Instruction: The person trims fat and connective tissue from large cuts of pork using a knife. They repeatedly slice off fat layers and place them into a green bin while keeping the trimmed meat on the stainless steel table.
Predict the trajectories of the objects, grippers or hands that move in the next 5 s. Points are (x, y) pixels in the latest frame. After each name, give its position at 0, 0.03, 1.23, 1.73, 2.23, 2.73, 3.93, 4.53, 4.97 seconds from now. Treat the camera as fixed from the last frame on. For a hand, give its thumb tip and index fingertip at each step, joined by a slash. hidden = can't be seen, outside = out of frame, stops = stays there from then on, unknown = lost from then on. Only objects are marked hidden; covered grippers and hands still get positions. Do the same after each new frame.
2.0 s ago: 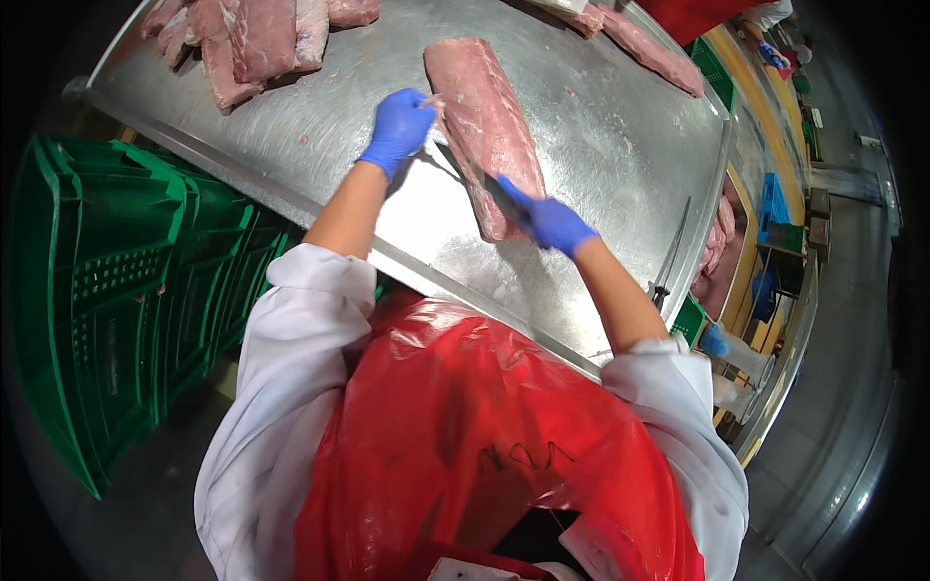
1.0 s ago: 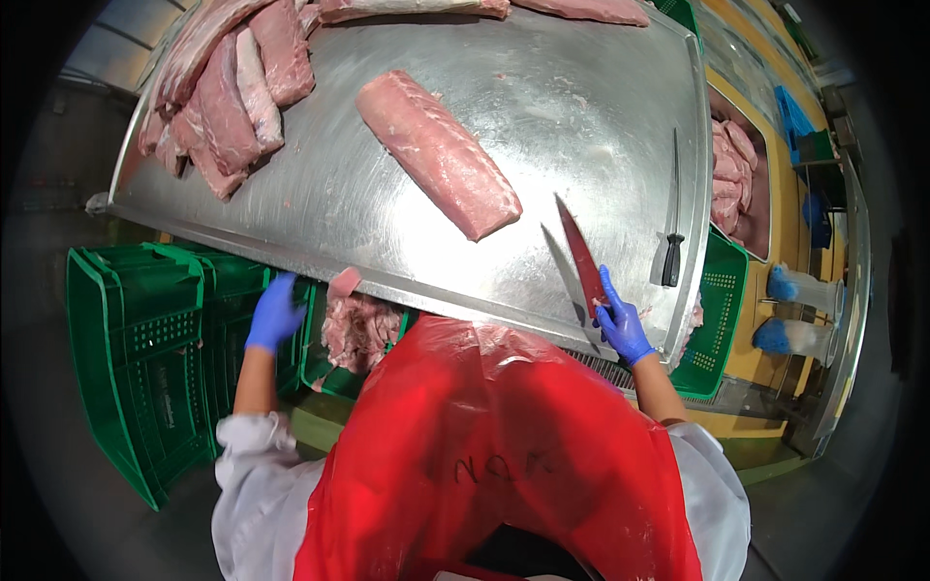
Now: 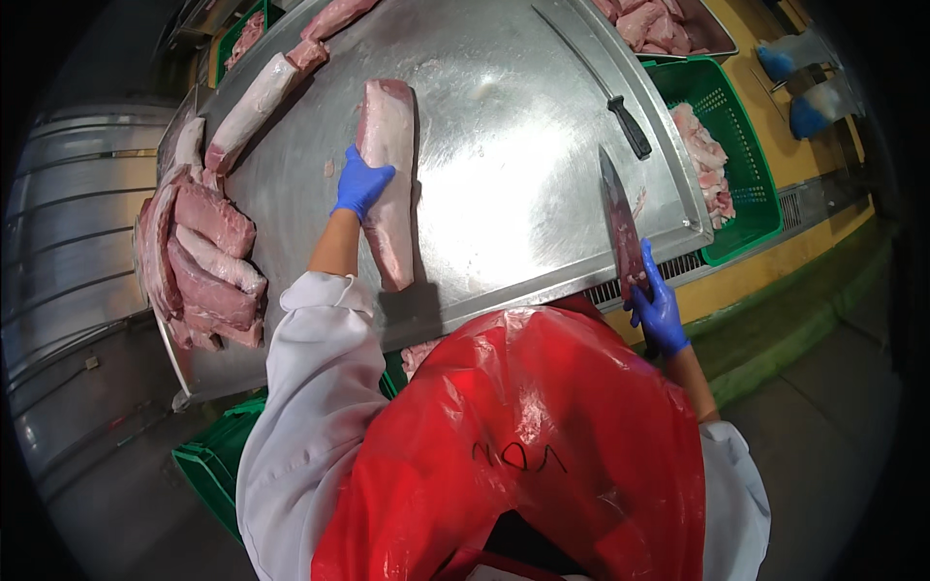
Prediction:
large pork loin: (388, 182) (385, 183) hidden (398, 196) (398, 193) (366, 187) (390, 219) stops
black-handled butcher knife: (626, 244) (622, 241) (435, 176) (429, 174) (471, 291) (652, 272) (387, 228) (444, 315) (453, 269)
long meaty pork strip: hidden hidden hidden hidden (425, 187) (425, 187) (322, 230) (276, 336) (306, 450)
right hand: (634, 285)/(648, 245) (633, 282)/(646, 242) (426, 170)/(419, 134) (425, 176)/(412, 141) (485, 305)/(473, 260) (655, 311)/(663, 255) (396, 235)/(378, 199) (435, 317)/(400, 295) (473, 279)/(436, 245)

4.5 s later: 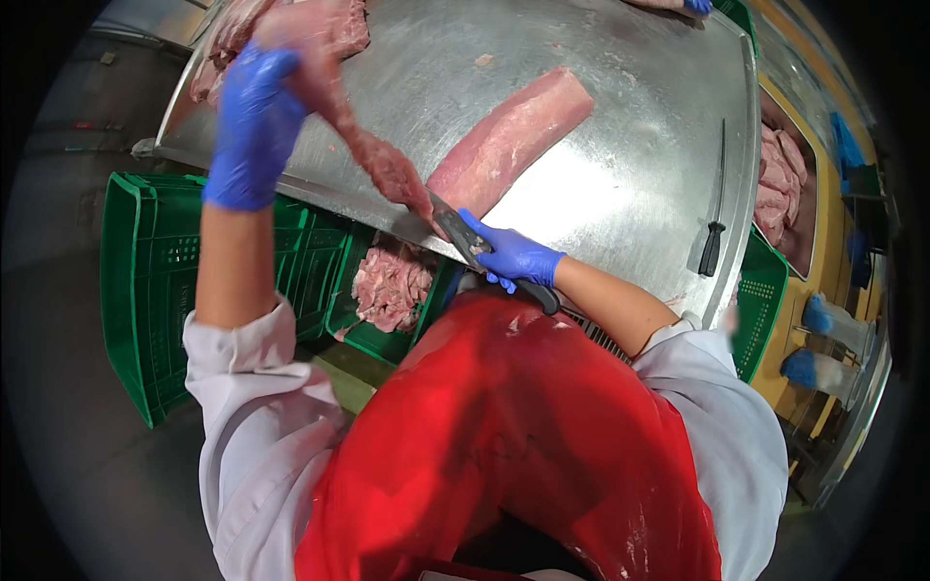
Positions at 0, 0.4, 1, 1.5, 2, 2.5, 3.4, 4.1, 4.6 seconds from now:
large pork loin: (504, 145) (504, 145) (484, 122) (481, 93) (535, 149) (537, 132) (512, 142) stops
black-handled butcher knife: (477, 250) (528, 223) (677, 332) (674, 338) (676, 230) (678, 295) (634, 172) (598, 176) (599, 179)
long meaty pork strip: (349, 128) (246, 258) hidden hidden hidden hidden hidden hidden hidden
left hand: (278, 58)/(298, 28) (178, 225)/(176, 206) (456, 99)/(455, 86) (499, 116)/(485, 68) (554, 160)/(567, 129) (606, 136)/(597, 131) (513, 159)/(516, 120) (506, 147)/(521, 122) (518, 154)/(520, 118)
right hand: (470, 244)/(456, 202) (538, 244)/(532, 195) (668, 344)/(694, 312) (661, 362)/(688, 334) (667, 245)/(695, 221) (671, 293)/(698, 270) (626, 173)/(650, 159) (591, 179)/(618, 158) (585, 200)/(610, 172)

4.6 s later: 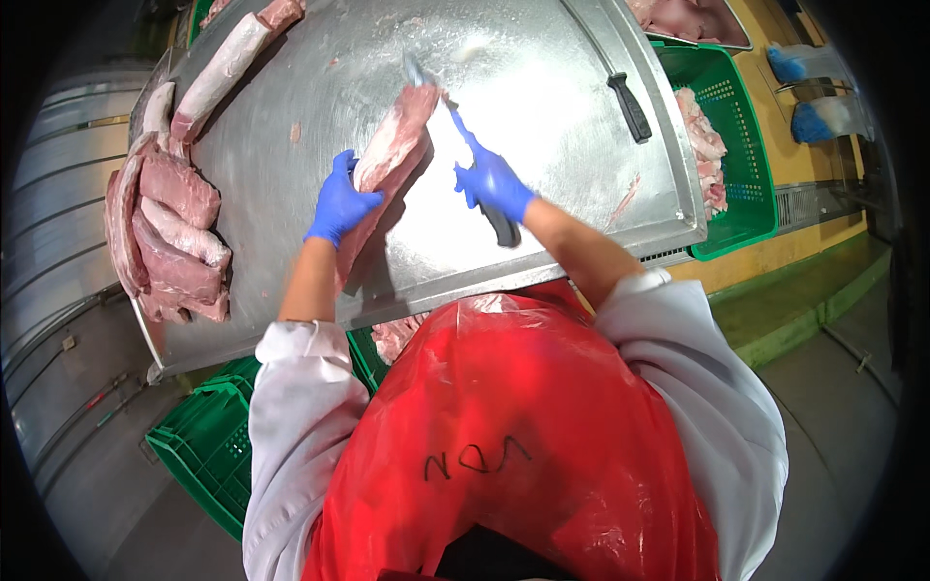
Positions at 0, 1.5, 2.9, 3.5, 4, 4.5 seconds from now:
large pork loin: (381, 174) (386, 169) (361, 203) stops
black-handled butcher knife: (459, 145) (430, 170) (397, 274) (344, 282) (332, 285) (427, 291)
long pork fat strip: hidden (373, 100) (427, 110) (423, 125) (373, 110) (436, 115)
left hand: (378, 190)/(356, 157) (382, 96)/(383, 102) (436, 72)/(419, 69) (411, 100)/(417, 99) (232, 44)/(248, 38) unknown
right hand: (462, 177)/(464, 128) (439, 189)/(429, 137) (404, 288)/(391, 239) (346, 294)/(337, 248) (331, 288)/(313, 262) (462, 304)/(413, 275)

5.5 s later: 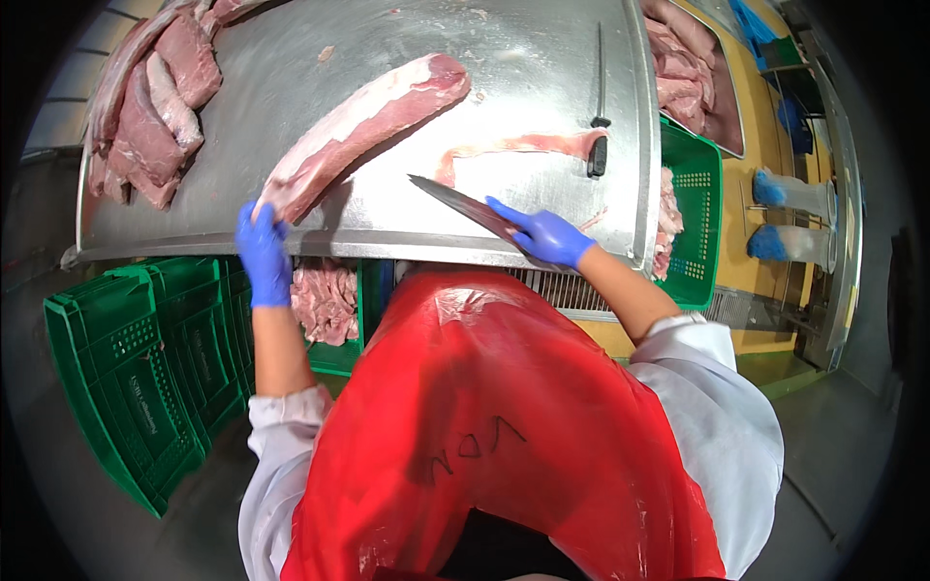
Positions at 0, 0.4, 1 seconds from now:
black-handled butcher knife: (487, 218) (433, 95) (800, 211)
long pork fat strip: (523, 144) (523, 144) (721, 146)
small pork scrap: (264, 208) (285, 328) hidden
left hand: (266, 203)/(270, 205) (274, 310)/(267, 319) (440, 94)/(421, 86)
right hand: (518, 231)/(493, 196) (433, 106)/(460, 73) (807, 197)/(823, 186)

